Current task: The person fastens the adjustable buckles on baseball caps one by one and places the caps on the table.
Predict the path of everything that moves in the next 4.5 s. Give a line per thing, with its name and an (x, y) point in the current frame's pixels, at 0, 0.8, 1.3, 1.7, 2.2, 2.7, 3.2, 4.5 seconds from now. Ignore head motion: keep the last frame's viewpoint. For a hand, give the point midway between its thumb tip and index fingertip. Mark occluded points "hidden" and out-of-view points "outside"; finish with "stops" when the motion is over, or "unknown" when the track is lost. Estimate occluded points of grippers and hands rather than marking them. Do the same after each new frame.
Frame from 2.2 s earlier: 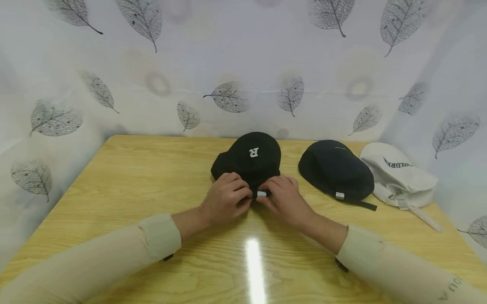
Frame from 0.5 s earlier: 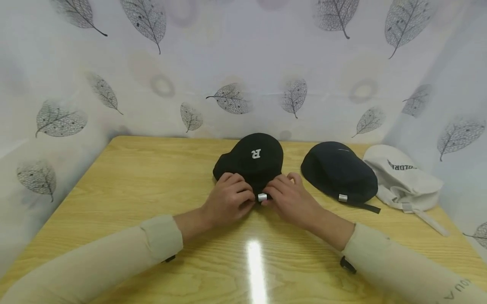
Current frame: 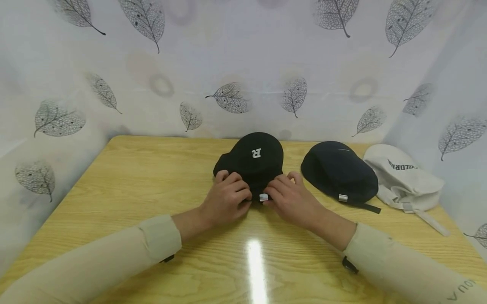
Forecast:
left hand: (249, 199) (251, 199) (252, 200) (253, 200) (254, 203) (256, 204) (259, 206) (258, 202)

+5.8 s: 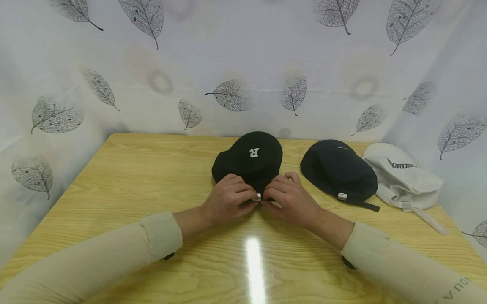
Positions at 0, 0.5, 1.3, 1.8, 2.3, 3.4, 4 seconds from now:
right hand: (263, 202) (268, 199) (275, 195) (278, 194) (279, 193) (271, 192) (262, 200)

